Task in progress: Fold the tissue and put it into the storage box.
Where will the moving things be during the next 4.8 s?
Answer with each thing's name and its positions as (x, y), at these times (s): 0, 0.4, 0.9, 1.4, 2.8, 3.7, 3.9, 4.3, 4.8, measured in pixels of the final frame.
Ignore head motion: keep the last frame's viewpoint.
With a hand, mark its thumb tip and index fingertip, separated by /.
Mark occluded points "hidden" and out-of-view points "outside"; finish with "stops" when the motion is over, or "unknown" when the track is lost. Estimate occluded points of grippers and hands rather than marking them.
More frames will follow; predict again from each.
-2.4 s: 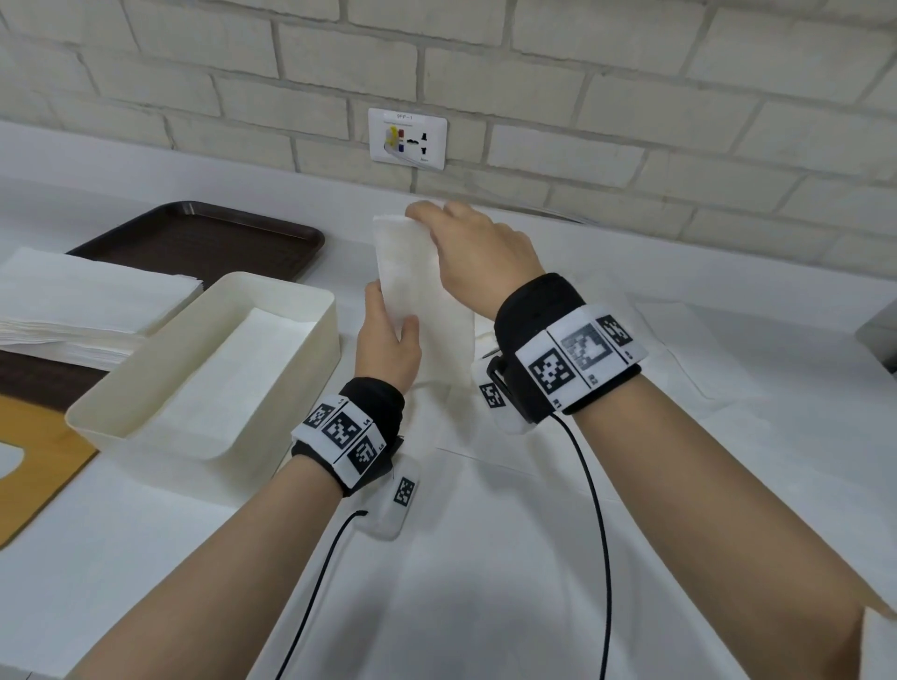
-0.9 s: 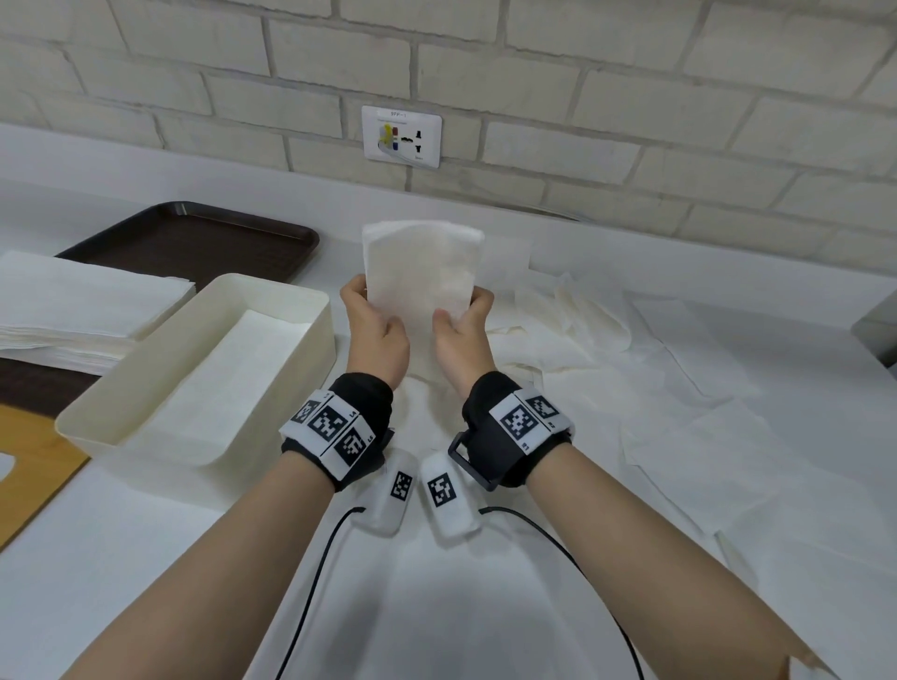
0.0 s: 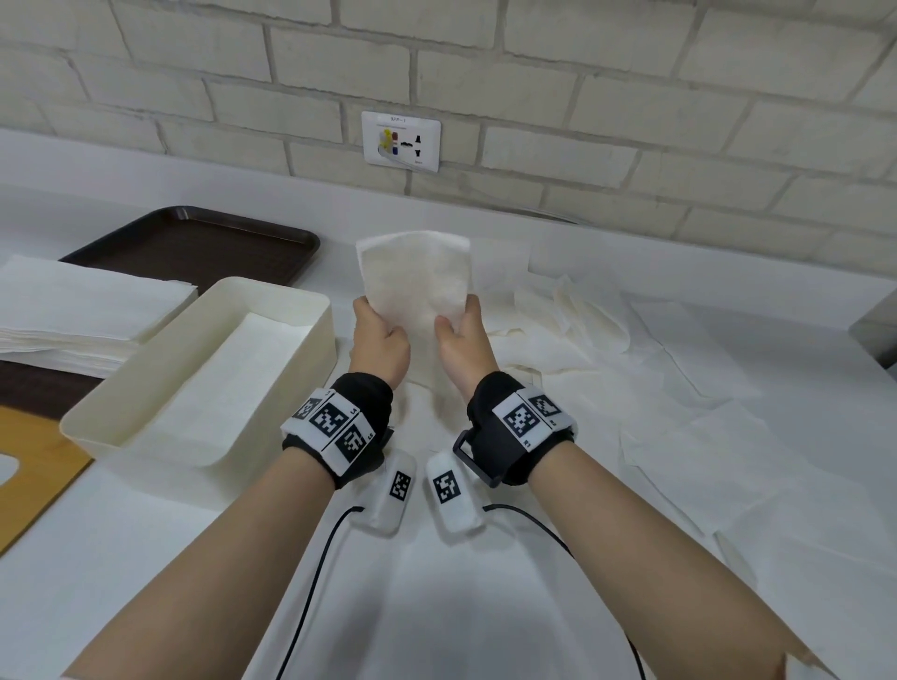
stack of white tissues: (416, 299) (418, 321) (384, 356) (234, 318) (221, 369) (262, 354) stops
white folded tissues: hidden hidden hidden hidden hidden (488, 429) (501, 419) (532, 343) (540, 346)
left hand: (395, 328)/(381, 300) (380, 318)/(379, 296) (360, 363)/(339, 312) (207, 357)/(209, 321) (233, 410)/(247, 392) (476, 389)/(470, 396) (497, 385)/(490, 375) (495, 277)/(494, 279) (513, 328)/(527, 319)
right hand: (441, 317)/(444, 297) (451, 303)/(470, 255) (420, 252)/(394, 238) (332, 245)/(312, 232) (264, 336)/(250, 325) (515, 451)/(508, 420) (528, 415)/(515, 406) (549, 345)/(555, 337) (568, 335)/(558, 332)

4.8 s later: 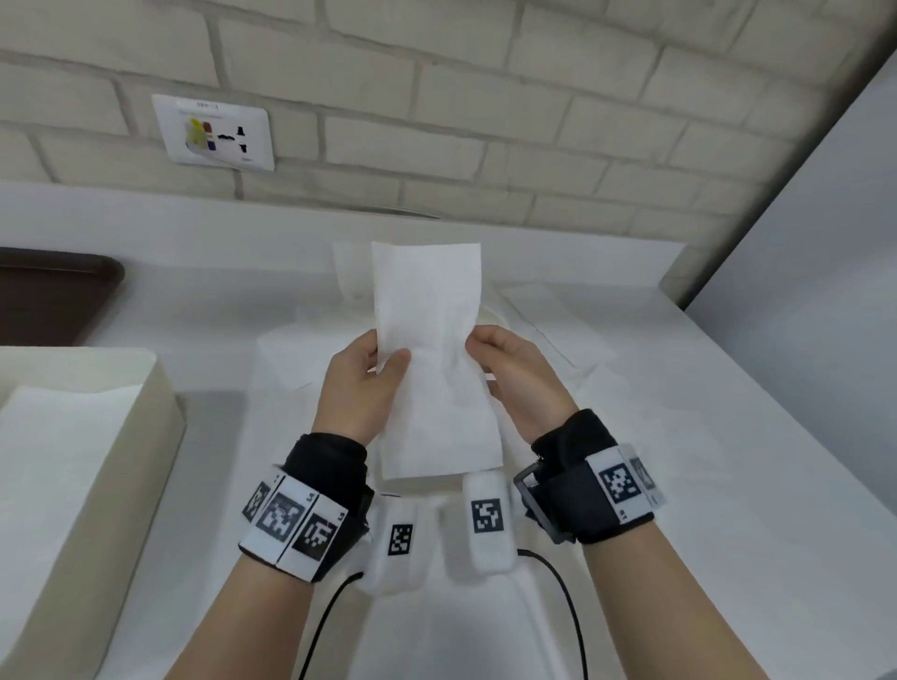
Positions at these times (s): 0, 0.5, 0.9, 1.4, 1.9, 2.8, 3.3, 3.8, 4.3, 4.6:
white folded tissues: (433, 359) (417, 350) (415, 355) (386, 352) (371, 362) (402, 319) (376, 310) (389, 335) (363, 299) (382, 322)
white tissue sheet: hidden hidden (496, 373) (473, 300) (504, 212) (466, 213) (487, 205) (420, 174) (415, 161) (418, 167)
left hand: (403, 346)/(416, 334) (380, 343)/(398, 332) (374, 355)/(395, 338) (346, 352)/(347, 316) (314, 371)/(341, 312) (397, 285)/(417, 314) (338, 273)/(346, 295) (347, 270)/(365, 284) (320, 243)/(326, 241) (368, 255)/(389, 260)
right hand: (461, 343)/(451, 342) (484, 424)/(486, 383) (504, 401)/(488, 392) (497, 312)/(489, 312) (525, 234)/(519, 213) (489, 230)/(481, 222) (520, 208)/(508, 204) (466, 171)/(442, 184) (457, 166)/(441, 187) (460, 169)/(447, 174)

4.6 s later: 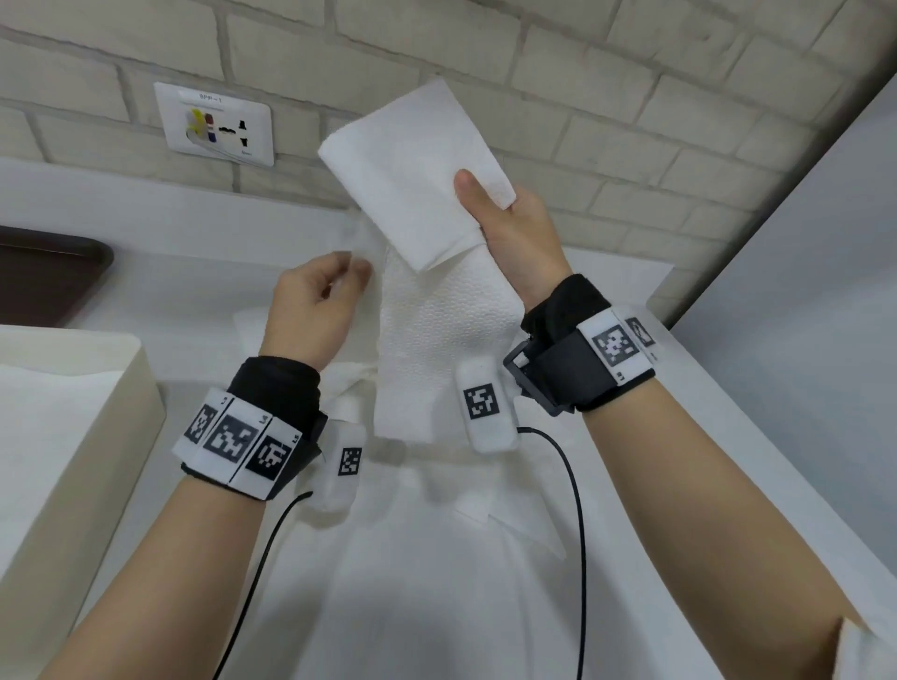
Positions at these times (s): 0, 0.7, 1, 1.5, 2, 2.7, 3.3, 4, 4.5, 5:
white folded tissues: (371, 322) (407, 366) (377, 357) (405, 379) (423, 348) (410, 368) (425, 356) (428, 327) (442, 306) (432, 335)
white tissue sheet: (415, 172) (452, 222) (451, 217) (424, 309) (431, 299) hidden hidden hidden hidden hidden
left hand: (361, 255)/(381, 261) (400, 322)/(364, 263) (346, 304)/(364, 289) (372, 311)/(396, 318) (403, 320)/(403, 275) (378, 338)/(382, 321) (405, 354)/(398, 304) (403, 351)/(391, 306) (424, 340)/(398, 284) (403, 350)/(391, 299)
right hand: (456, 177)/(444, 181) (493, 215)/(477, 224) (492, 205)/(497, 192) (474, 206)/(446, 253) (458, 233)/(462, 179) (441, 354)/(445, 338) (439, 359)/(448, 322) (443, 356)/(449, 336) (451, 341)/(471, 321) (450, 359)/(458, 335)

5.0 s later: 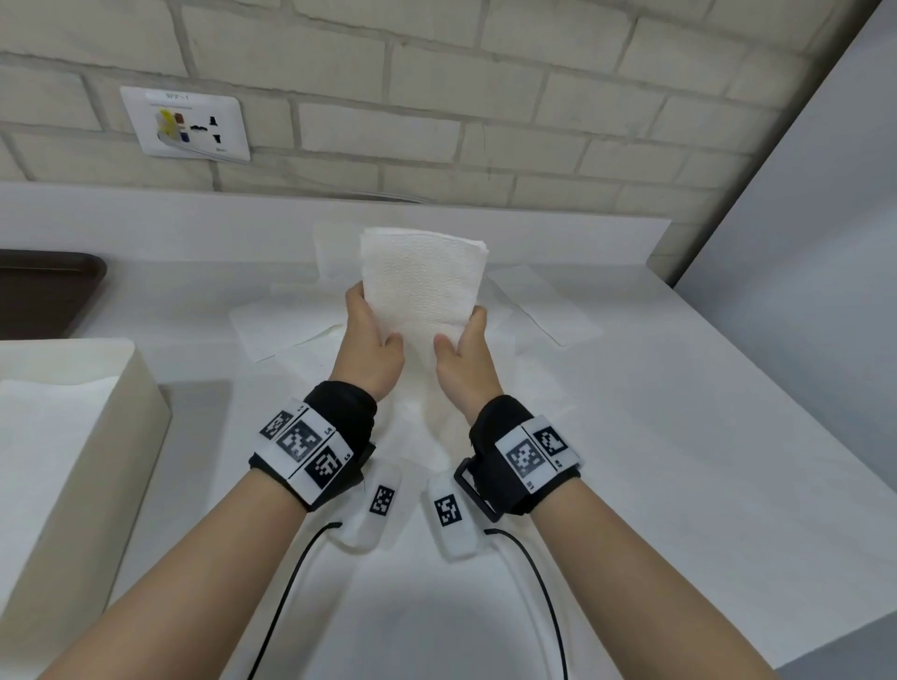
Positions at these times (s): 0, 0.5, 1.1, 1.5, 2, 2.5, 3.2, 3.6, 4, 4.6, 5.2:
white folded tissues: (421, 311) (401, 310) (395, 343) (394, 353) (360, 309) (197, 373) outside outside outside outside outside
white folded tissues: hidden hidden hidden hidden hidden hidden hidden hidden hidden (317, 406) (303, 385)
left hand: (393, 330)/(377, 280) (377, 318)/(341, 282) (365, 339)/(356, 313) (366, 340)/(352, 314) (343, 352)/(326, 313) (154, 426)/(174, 348) outside outside outside (294, 398)/(297, 405) (299, 379)/(284, 357)
right hand: (441, 334)/(447, 309) (445, 313)/(440, 291) (449, 329)/(423, 303) (445, 346)/(420, 324) (390, 308)/(381, 293) (253, 291)/(222, 262) (71, 377)/(30, 372) (50, 422)/(36, 434) (39, 400)/(24, 423) (370, 396)/(370, 347) (335, 355)/(326, 369)

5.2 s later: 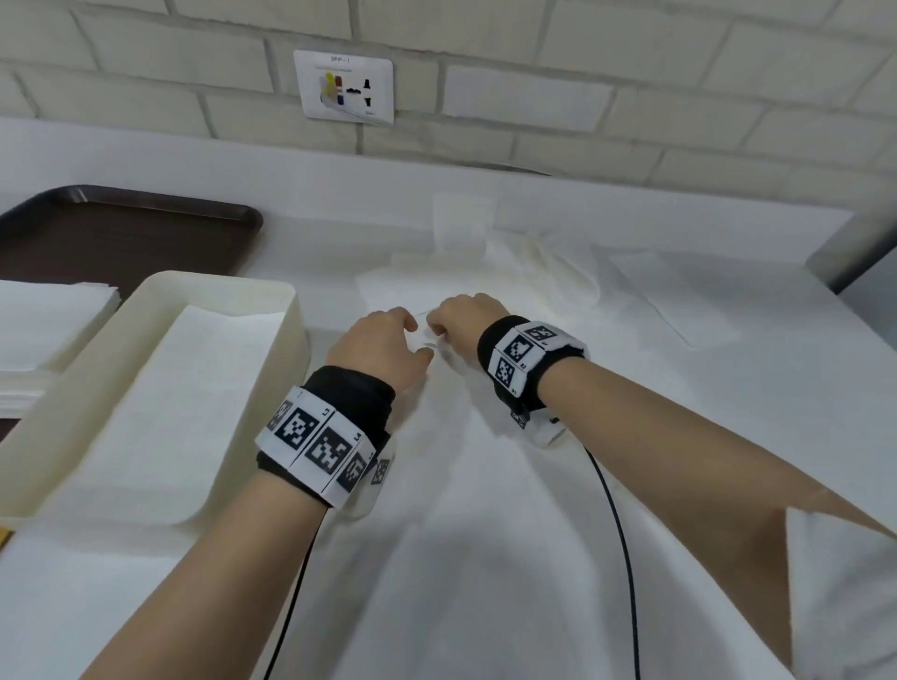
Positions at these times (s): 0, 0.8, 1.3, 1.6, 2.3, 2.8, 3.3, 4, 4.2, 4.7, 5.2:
white folded tissues: (435, 348) (463, 277) (429, 338) (423, 337) (402, 323) (431, 310) (457, 296) (461, 320) (445, 327) (425, 324) (426, 323)
white tissue sheet: hidden hidden (504, 331) (496, 329) (501, 246) (543, 290) (500, 301) (460, 321) (441, 327) (421, 324) (420, 322)
white tissue sheet: hidden hidden hidden hidden hidden hidden hidden hidden (540, 402) (548, 388) (578, 336)
left hand: (426, 341)/(412, 318) (463, 273)/(449, 258) (429, 296)/(394, 283) (401, 291)/(381, 280) (366, 304)/(345, 251) (419, 280)/(429, 256) (484, 267)/(493, 265) (426, 299)/(405, 219) (403, 305)/(422, 252) (387, 302)/(411, 267) (395, 303)/(411, 266)
right hand: (456, 323)/(447, 335) (505, 223)/(505, 223) (491, 363)/(482, 303) (480, 357)/(474, 319) (538, 229)/(531, 236) (559, 226)/(545, 231) (531, 216)/(526, 224) (496, 299)/(501, 298) (508, 392)/(529, 357) (555, 376)/(543, 355) (573, 284)/(552, 283)

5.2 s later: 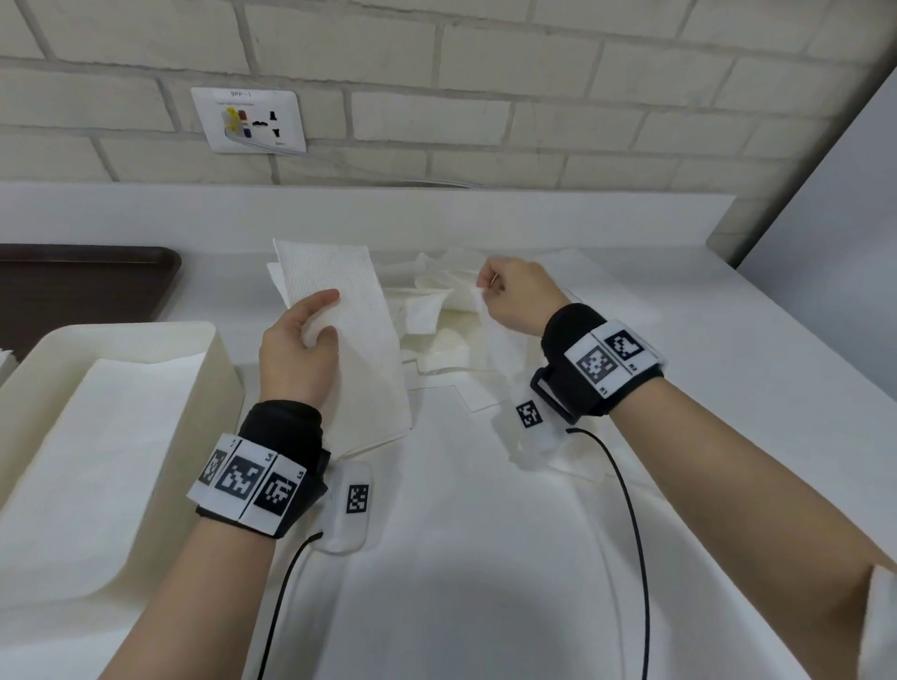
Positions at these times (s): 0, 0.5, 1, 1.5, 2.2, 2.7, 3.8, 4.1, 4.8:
white folded tissues: (350, 344) (370, 310) (437, 354) (411, 349) (397, 342) (402, 329) (448, 293) (439, 276) (434, 299)
white tissue sheet: (350, 344) (373, 310) hidden hidden hidden hidden hidden hidden hidden
white tissue sheet: (505, 336) (467, 330) (456, 341) (414, 347) (399, 339) hidden hidden hidden hidden
white tissue sheet: hidden hidden hidden (522, 430) (514, 362) (459, 289) (450, 290) hidden hidden
left hand: (322, 328)/(334, 289) (366, 289)/(376, 263) (444, 314)/(450, 336) (385, 322)/(393, 305) (365, 324)/(334, 268) (388, 295)/(409, 281) (425, 337)/(409, 263) (434, 324)/(397, 266) (414, 331)/(404, 290)
right hand: (493, 288)/(475, 289) (458, 280)/(434, 277) (475, 245)/(460, 219) (533, 428)/(491, 408) (508, 323)/(506, 322) (499, 232)/(503, 240) (469, 305)/(481, 278) (464, 312)/(476, 295) (454, 329)/(456, 304)

